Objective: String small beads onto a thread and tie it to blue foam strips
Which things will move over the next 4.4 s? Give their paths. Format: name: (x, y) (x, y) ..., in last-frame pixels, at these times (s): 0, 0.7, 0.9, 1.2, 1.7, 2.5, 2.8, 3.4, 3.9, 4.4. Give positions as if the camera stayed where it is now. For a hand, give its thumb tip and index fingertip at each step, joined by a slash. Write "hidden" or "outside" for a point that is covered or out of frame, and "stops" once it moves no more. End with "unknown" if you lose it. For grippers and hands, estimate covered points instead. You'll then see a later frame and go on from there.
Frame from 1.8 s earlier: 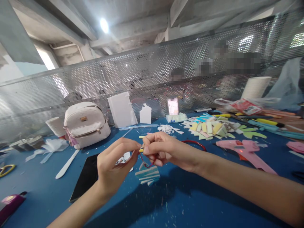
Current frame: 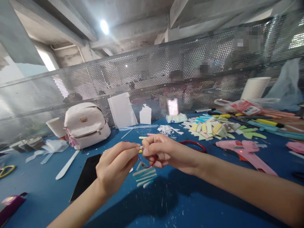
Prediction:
blue foam strip ornament on red thread: (144, 174) (144, 175) (144, 175) (144, 176) (144, 176) (142, 168) (141, 166) (141, 166) (145, 166) (150, 165)
left hand: (136, 151)/(141, 154) (137, 154)/(141, 154) (136, 155)/(142, 154) (136, 157)/(142, 156) (134, 153)/(141, 154) (132, 152)/(140, 150) (131, 150)/(139, 150) (130, 148)/(138, 152) (141, 147)/(137, 145) (138, 143)/(140, 143)
right hand: (142, 155)/(151, 156) (142, 154)/(151, 155) (143, 154)/(151, 155) (141, 153)/(152, 156) (138, 154)/(146, 156) (138, 150)/(143, 152) (138, 148)/(141, 149) (138, 146)/(140, 148) (138, 145)/(143, 147) (138, 143)/(145, 145)

